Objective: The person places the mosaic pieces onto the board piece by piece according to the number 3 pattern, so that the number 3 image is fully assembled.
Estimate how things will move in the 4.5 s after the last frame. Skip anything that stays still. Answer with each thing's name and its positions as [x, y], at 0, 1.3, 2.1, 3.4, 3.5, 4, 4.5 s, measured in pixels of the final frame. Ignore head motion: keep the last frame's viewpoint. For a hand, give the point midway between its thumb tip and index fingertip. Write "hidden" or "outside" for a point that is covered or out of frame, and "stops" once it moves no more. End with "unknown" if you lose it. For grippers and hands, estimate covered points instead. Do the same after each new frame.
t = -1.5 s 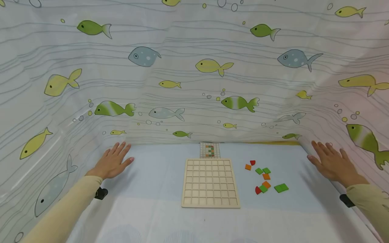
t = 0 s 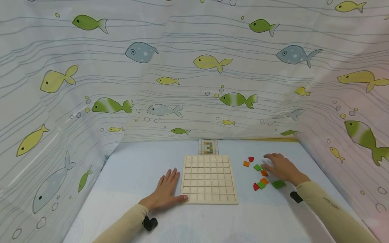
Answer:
red quarter-circle mosaic piece: [251, 159] [251, 158] [251, 157] [234, 155] [232, 155] [223, 157] [218, 159]
right hand: [260, 163] [249, 159] [248, 160] [231, 156] [229, 157] [219, 159] [215, 161]

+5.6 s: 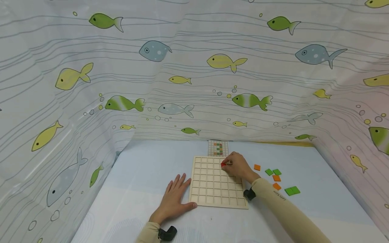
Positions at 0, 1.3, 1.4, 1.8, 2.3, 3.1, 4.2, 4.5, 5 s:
right hand: [219, 167] [219, 168] [219, 168] [219, 168] [219, 167] [246, 163] [265, 171] [268, 173] [268, 176]

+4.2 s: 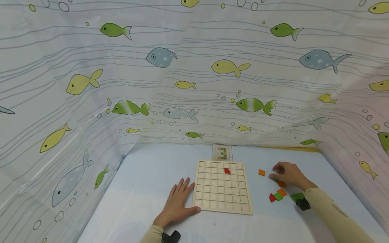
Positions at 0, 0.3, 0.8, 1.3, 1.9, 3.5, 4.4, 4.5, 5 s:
green square mosaic piece: hidden hidden [275, 178] [275, 177] [272, 173] [239, 164] [224, 165] [223, 166] [220, 168]
right hand: [269, 175] [273, 178] [273, 180] [274, 181] [272, 176] [238, 165] [223, 166] [222, 167] [219, 169]

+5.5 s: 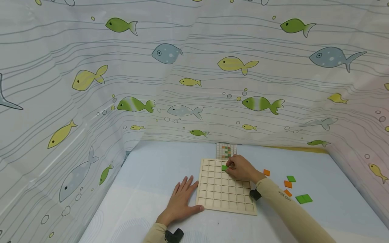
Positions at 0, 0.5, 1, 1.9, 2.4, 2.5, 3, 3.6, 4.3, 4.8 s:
right hand: [223, 170] [224, 170] [224, 171] [223, 171] [240, 164] [246, 164] [263, 171] [266, 176] stops

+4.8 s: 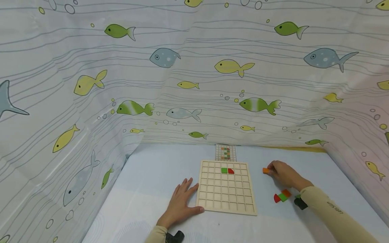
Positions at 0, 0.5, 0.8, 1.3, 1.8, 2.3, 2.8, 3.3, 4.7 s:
orange square mosaic piece: [266, 171] [263, 165] [257, 162] [243, 160] [233, 161] [224, 164] [219, 168] stops
right hand: [266, 173] [263, 168] [257, 164] [243, 162] [232, 162] [223, 165] [217, 169] [217, 170] [217, 172]

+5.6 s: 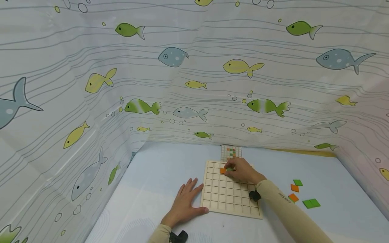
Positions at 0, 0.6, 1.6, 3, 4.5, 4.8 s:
green square mosaic piece: [298, 183] [298, 183] [298, 183] [299, 182] [287, 177] [278, 175]
right hand: [222, 172] [231, 164] [280, 171] [299, 185] [289, 180] [280, 179]

